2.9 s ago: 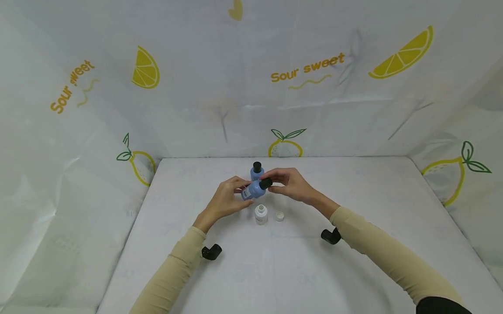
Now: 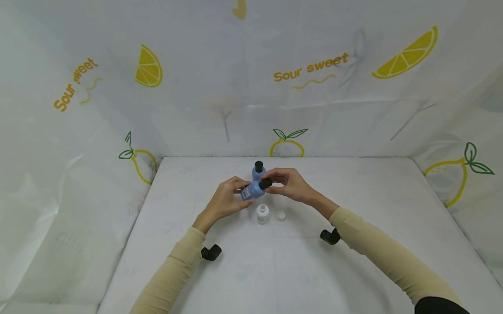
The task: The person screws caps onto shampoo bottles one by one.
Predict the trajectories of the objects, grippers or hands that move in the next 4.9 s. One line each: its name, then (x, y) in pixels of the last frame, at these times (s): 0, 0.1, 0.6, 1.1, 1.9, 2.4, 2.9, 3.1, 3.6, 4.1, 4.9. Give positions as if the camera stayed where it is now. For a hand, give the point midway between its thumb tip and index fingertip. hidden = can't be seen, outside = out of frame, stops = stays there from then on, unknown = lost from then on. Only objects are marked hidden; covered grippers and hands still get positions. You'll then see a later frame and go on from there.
left hand: (258, 194) (258, 195) (258, 195) (260, 195) (261, 194) (262, 194) (259, 197) (256, 199) (264, 215) (269, 218) (263, 216)
right hand: (269, 186) (269, 186) (270, 186) (271, 187) (285, 180) (291, 184) (290, 184) (289, 186) (292, 198) (294, 209) (287, 217)

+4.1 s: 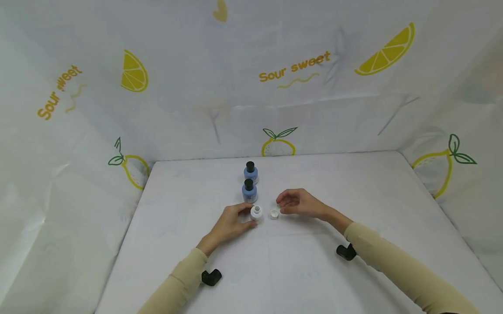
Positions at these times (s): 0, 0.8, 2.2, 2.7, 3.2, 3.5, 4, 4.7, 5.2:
white bottle cap: (274, 214) (274, 212) (270, 204) (265, 202) stops
right hand: (285, 208) (279, 216) (273, 207) (269, 204) (268, 205) (269, 205) stops

